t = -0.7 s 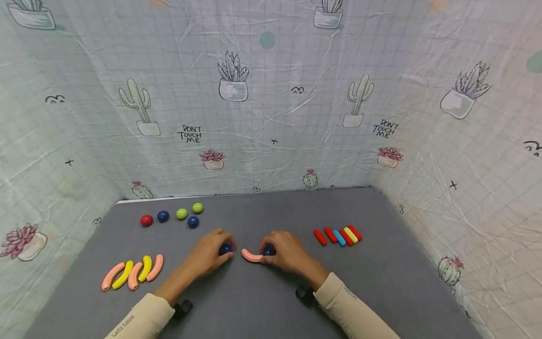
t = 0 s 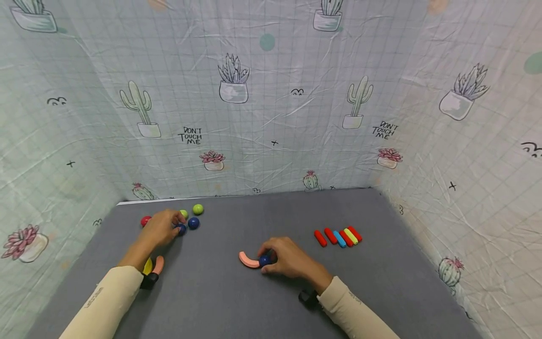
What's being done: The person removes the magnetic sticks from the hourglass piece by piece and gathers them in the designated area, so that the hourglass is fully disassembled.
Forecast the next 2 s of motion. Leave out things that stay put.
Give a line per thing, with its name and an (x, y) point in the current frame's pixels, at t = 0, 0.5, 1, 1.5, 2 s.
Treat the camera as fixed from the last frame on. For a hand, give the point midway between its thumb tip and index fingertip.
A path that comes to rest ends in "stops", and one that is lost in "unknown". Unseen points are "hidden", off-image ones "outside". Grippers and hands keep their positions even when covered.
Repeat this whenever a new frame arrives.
pink curved magnetic stick: (247, 262) (244, 263) (244, 266) (241, 267) (183, 256)
blue magnetic ball: (265, 261) (261, 262) (257, 262) stops
left hand: (180, 228) (187, 222) (244, 265) (244, 266) (188, 257)

